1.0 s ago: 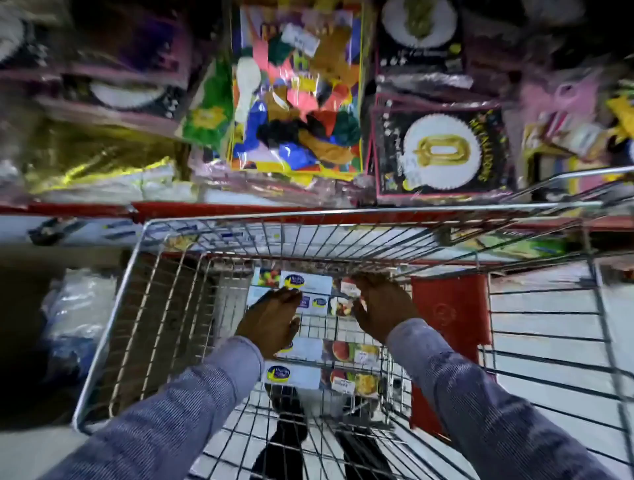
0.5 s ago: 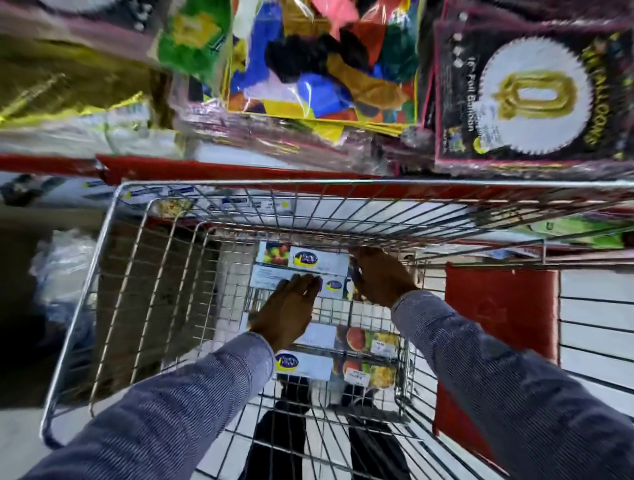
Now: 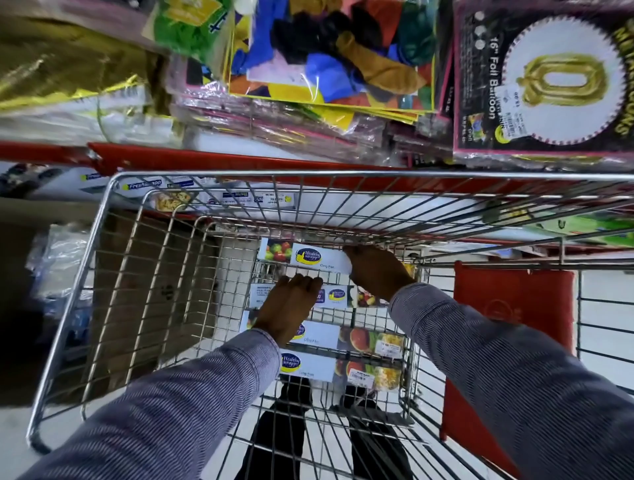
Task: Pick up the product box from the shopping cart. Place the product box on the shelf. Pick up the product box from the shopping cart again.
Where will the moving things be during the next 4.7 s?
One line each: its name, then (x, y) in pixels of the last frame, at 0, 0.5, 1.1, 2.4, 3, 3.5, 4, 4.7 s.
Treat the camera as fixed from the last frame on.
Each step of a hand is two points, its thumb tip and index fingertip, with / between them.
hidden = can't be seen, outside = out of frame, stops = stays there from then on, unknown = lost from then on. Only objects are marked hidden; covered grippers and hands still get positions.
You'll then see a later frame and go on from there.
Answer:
light blue cling film box: (335, 259) (348, 248) hidden hidden hidden hidden hidden hidden
left hand: (289, 311)/(307, 285) (290, 344)/(299, 296) unknown
right hand: (357, 273)/(351, 248) (371, 276)/(373, 238) unknown

